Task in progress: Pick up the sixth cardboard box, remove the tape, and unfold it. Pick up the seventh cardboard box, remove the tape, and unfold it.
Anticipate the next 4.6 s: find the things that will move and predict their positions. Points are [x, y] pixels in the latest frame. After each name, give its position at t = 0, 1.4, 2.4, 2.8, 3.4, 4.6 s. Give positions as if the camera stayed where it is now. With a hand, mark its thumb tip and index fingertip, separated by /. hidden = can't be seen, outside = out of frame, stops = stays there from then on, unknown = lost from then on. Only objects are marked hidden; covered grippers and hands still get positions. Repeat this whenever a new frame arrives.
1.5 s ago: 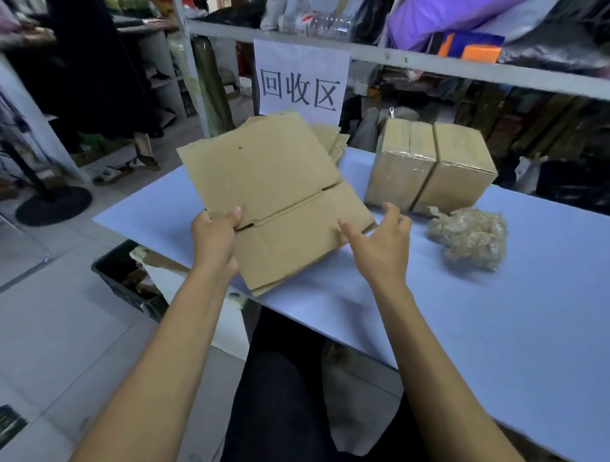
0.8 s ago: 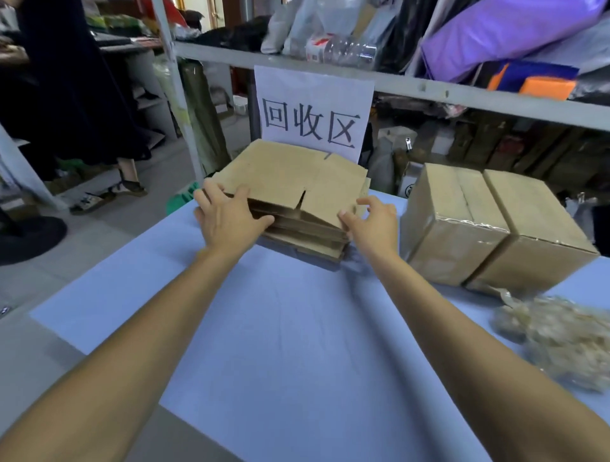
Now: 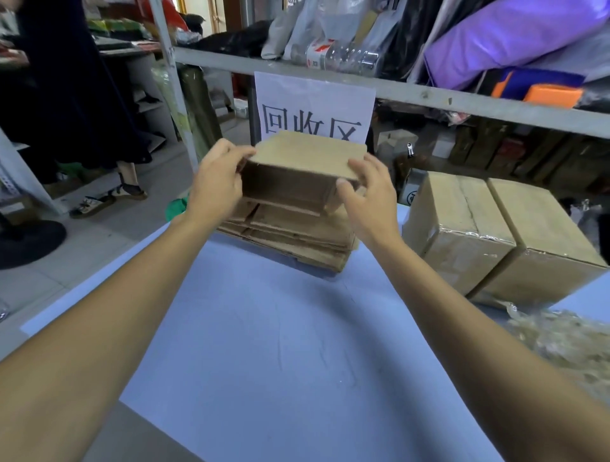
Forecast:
flattened brown cardboard box: [300, 173] [323, 193] stops
small cardboard box with taped centre seam: [457, 231] [431, 237] [406, 295] [397, 294] [415, 322] [432, 338]
plain sealed cardboard box: [539, 243] [539, 243] [539, 243] [491, 260] [584, 304] [584, 304]
strip of clear packing tape: hidden [451, 228] [433, 308] [423, 304] [449, 348] [469, 380]
left hand: [234, 173]/[252, 154] [420, 249]/[423, 220] [422, 360]/[409, 300] [404, 349]/[401, 297] [411, 386]/[419, 323] [472, 421]/[446, 353]
right hand: [344, 180]/[346, 166] [489, 262]/[483, 243] [517, 313]/[503, 306] [518, 289]/[531, 235] [585, 308]/[608, 272] [525, 398]/[524, 402]

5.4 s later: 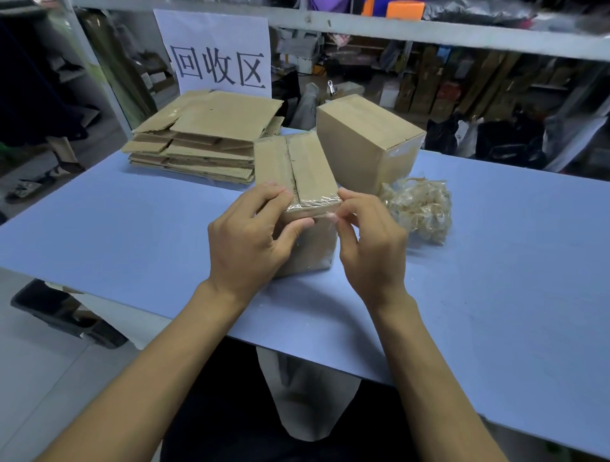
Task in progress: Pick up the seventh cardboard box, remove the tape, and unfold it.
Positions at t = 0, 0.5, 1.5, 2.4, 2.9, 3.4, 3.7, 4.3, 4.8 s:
small cardboard box with taped centre seam: [297, 200] [298, 202] [305, 201] [317, 200] [315, 201] [314, 203] [315, 202] [313, 202] [300, 197]
strip of clear packing tape: [310, 203] [314, 206] [309, 203] [310, 200] [299, 198] [300, 205] [300, 203] [295, 200] [276, 197]
left hand: [303, 211]/[286, 197] [304, 211]/[286, 196] [310, 214]/[294, 196] [313, 202]/[313, 198] [301, 201]/[310, 195] [322, 244]/[309, 242] [313, 238]/[311, 241] [274, 191]/[271, 196] [293, 217]/[260, 185]
right hand: [342, 211]/[340, 214] [348, 216]/[350, 219] [319, 195]/[333, 192] [333, 226]/[345, 196] [331, 225]/[344, 195] [334, 221]/[345, 190] [336, 220]/[345, 192] [335, 219]/[341, 193] [301, 222]/[303, 188]

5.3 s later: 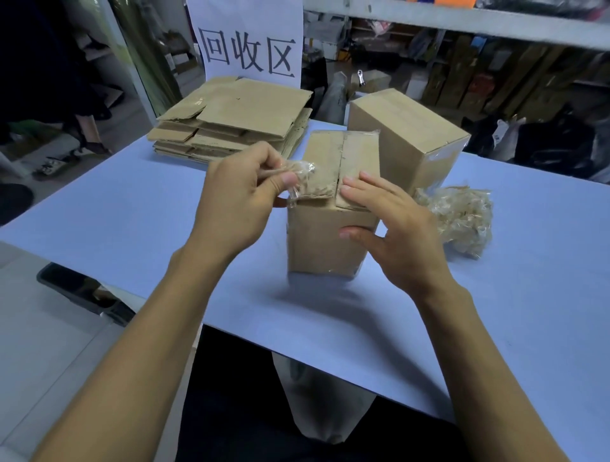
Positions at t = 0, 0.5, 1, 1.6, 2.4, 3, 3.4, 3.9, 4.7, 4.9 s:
small cardboard box with taped centre seam: [334, 202] [336, 200] [335, 197] [315, 197] [334, 241] [382, 244] [381, 241] [378, 242] [378, 246] [385, 243]
strip of clear packing tape: [298, 175] [295, 178] [294, 184] [287, 151] [327, 190] [325, 188] [301, 190] [317, 217] [280, 149] [373, 136]
left hand: [290, 173]/[281, 183] [313, 204]/[288, 183] [288, 197]/[286, 191] [267, 167]/[284, 152] [329, 179]/[328, 188] [348, 190]/[341, 189] [303, 187]/[323, 173] [313, 221]/[327, 219] [264, 135]/[274, 129] [352, 136]/[362, 133]
right hand: [342, 227]/[346, 186] [331, 218]/[330, 193] [332, 210]/[328, 193] [307, 226]/[341, 198] [361, 260]/[392, 223] [329, 237]/[367, 193] [336, 242]/[361, 189] [336, 240]/[360, 189] [345, 252]/[355, 198] [355, 168]/[372, 97]

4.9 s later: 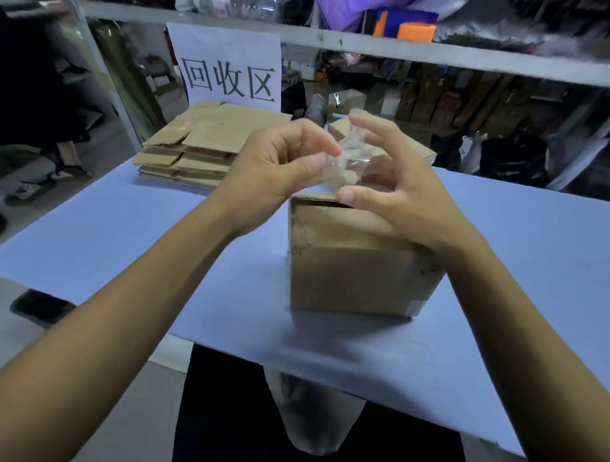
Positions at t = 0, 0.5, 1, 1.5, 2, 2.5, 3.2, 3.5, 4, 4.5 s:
small cardboard box with taped centre seam: [362, 255] [373, 251] [331, 242] [305, 239] [304, 247] [297, 249] [292, 254] [294, 253] [289, 240] [281, 234]
strip of clear packing tape: [347, 162] [438, 213] hidden hidden hidden hidden hidden hidden hidden hidden
long strip of clear packing tape: hidden hidden hidden [308, 266] [276, 275] [275, 271] [276, 279] [276, 279] [262, 276] [328, 237]
left hand: [328, 162]/[337, 159] [351, 268]/[364, 200] [316, 224]/[317, 189] [298, 235]/[287, 211] [268, 268]/[256, 245] [268, 268]/[272, 297] [263, 277]/[257, 301] [267, 279]/[267, 278] [253, 293]/[260, 290] [293, 318]/[304, 214]
right hand: [333, 190]/[344, 127] [443, 212]/[445, 203] [428, 200]/[436, 186] [356, 260]/[354, 233] [310, 248]/[310, 223] [298, 255]/[288, 238] [269, 291]/[294, 223] [273, 300]/[292, 223] [268, 284]/[268, 223] [330, 234]/[337, 234]

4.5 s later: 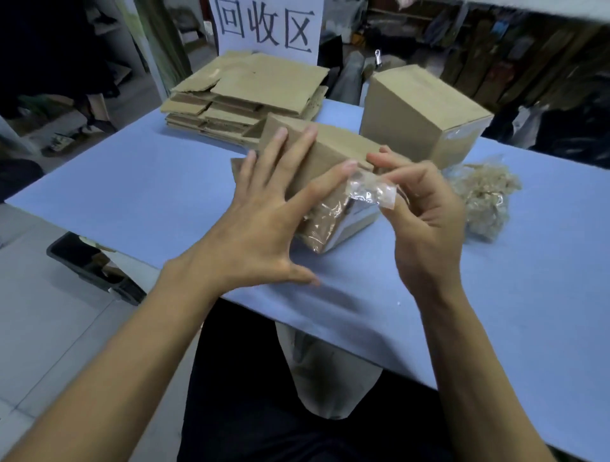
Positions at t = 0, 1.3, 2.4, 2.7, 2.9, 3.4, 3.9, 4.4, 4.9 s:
small cardboard box with taped centre seam: [319, 181] [375, 174] [368, 174] [367, 176] [366, 175] [365, 172] [359, 164] [357, 156] [308, 176]
long strip of clear packing tape: [370, 191] [435, 150] [473, 166] [461, 182] [463, 183] [471, 181] [447, 192] [434, 151] [431, 140]
left hand: [321, 278]/[345, 165] [432, 219]/[432, 113] [435, 197]/[423, 96] [437, 188]/[420, 95] [437, 193]/[417, 96] [415, 205]/[439, 96] [385, 182]/[456, 85] [340, 141]/[333, 80] [331, 204]/[335, 126]
right hand: [373, 189]/[382, 189] [444, 133]/[440, 147] [444, 172]/[462, 164] [425, 178]/[448, 177] [433, 171]/[445, 167] [440, 170]/[454, 171] [461, 184]/[470, 191] [422, 145]/[438, 150] [446, 130]/[452, 125]

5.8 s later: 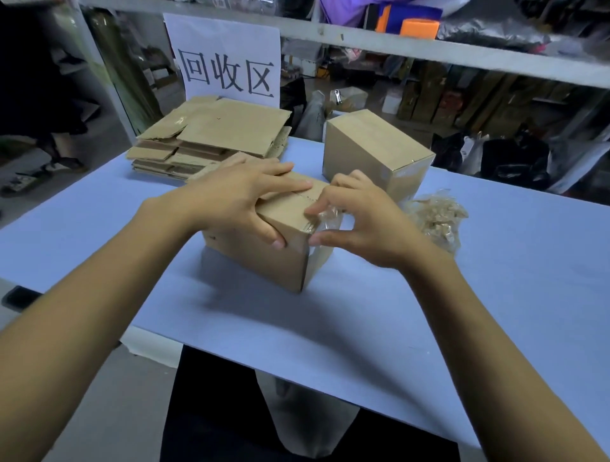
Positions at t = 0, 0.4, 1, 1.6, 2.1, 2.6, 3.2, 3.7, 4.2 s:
small cardboard box with taped centre seam: [272, 227] [269, 225] [277, 230] [278, 231] [285, 229] [289, 230] [323, 223] [337, 222] [338, 223]
long strip of clear packing tape: [329, 219] [329, 220] [332, 228] [332, 244] [357, 216] [351, 202] [390, 214] [460, 205] hidden
left hand: [287, 246]/[310, 183] [284, 248]/[307, 184] [288, 249]/[310, 185] [283, 249]/[310, 187] [336, 234]/[306, 195] [321, 237]/[342, 202] [334, 237]/[341, 206] [340, 233]/[348, 208] [349, 236]/[351, 208]
right hand: [309, 239]/[309, 216] [303, 242]/[322, 228] [320, 231]/[316, 210] [300, 245]/[316, 244] [360, 211]/[363, 212] [359, 219]/[375, 208] [382, 220]/[382, 212] [472, 198]/[467, 178] [438, 212]/[448, 182]

